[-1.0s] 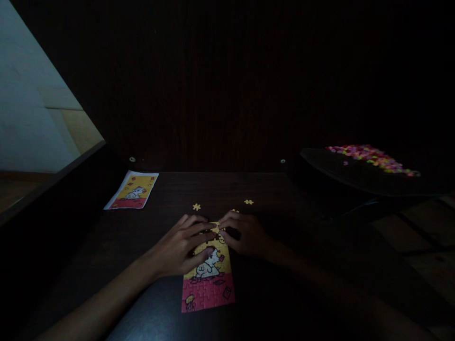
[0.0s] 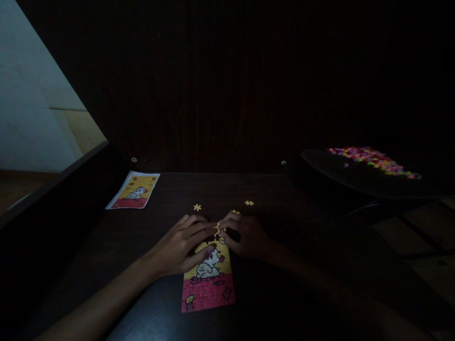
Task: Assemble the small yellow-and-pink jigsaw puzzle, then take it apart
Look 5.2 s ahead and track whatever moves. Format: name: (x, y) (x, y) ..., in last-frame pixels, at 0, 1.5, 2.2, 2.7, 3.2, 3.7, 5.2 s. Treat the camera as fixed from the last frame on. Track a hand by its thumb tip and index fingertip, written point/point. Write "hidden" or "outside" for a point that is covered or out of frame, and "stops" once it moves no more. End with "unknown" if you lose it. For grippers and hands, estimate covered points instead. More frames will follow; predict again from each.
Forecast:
left hand: (212, 248)/(220, 232) (209, 245)/(216, 241) (212, 236)/(219, 230) (212, 236)/(218, 232) (209, 232)/(217, 230) (193, 212)/(197, 210) (192, 214)/(198, 207)

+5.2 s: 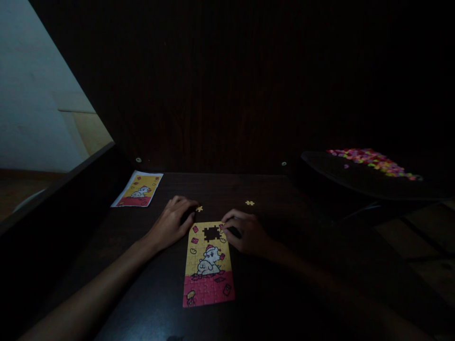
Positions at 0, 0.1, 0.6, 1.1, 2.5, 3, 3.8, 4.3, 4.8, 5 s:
yellow jigsaw piece: (200, 208) (200, 208) (200, 208) (200, 212) (217, 231) stops
left hand: (193, 213)/(200, 206) (194, 213)/(200, 204) (195, 212)/(199, 209) (198, 214)/(200, 211) (212, 233)/(222, 226) (213, 233)/(218, 223) (212, 235)/(219, 228) stops
right hand: (225, 232)/(221, 232) (225, 231)/(221, 231) (236, 214)/(235, 220) (234, 216)/(232, 222) (224, 234)/(218, 224) (222, 233)/(220, 227) (221, 235)/(217, 228) stops

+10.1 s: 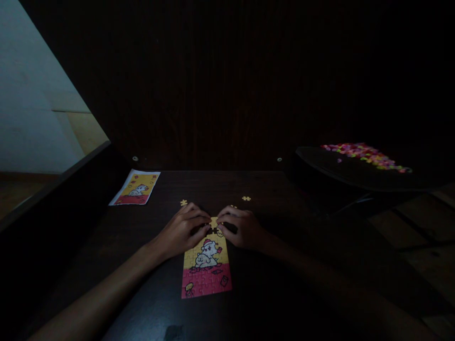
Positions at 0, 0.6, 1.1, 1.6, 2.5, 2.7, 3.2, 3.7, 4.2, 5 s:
left hand: (209, 227)/(215, 226) (208, 226)/(215, 225) (196, 218)/(206, 218) (200, 224)/(210, 221) (201, 228)/(215, 228) (201, 228)/(215, 228) (202, 229)/(217, 229) (203, 230)/(219, 229) (197, 220)/(212, 217) (188, 207)/(188, 205)

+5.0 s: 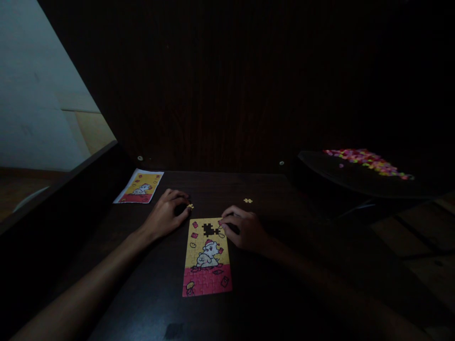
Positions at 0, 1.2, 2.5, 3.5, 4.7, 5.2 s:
yellow jigsaw piece: (191, 206) (208, 224) (206, 230) stops
left hand: (190, 207)/(190, 206) (204, 232)/(211, 230) (202, 246)/(206, 238) stops
right hand: (224, 226)/(219, 226) (223, 227)/(219, 226) (212, 251)/(208, 239) (211, 235)/(207, 230) (213, 229)/(211, 230) (217, 230)/(210, 229)

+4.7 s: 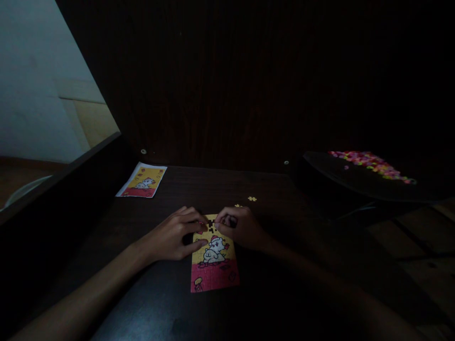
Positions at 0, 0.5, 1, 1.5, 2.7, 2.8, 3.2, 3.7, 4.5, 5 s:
yellow jigsaw piece: (239, 206) (239, 206) (239, 206) (239, 206) hidden hidden hidden hidden (239, 207) (234, 216)
right hand: (217, 226)/(216, 226) (221, 228)/(214, 225) (217, 230)/(215, 228) (213, 228)/(214, 228) (225, 218)/(221, 220) (225, 220)/(221, 220) (230, 217)/(225, 215) (238, 213)/(230, 214) (243, 209)/(242, 208) (234, 220)/(233, 218)

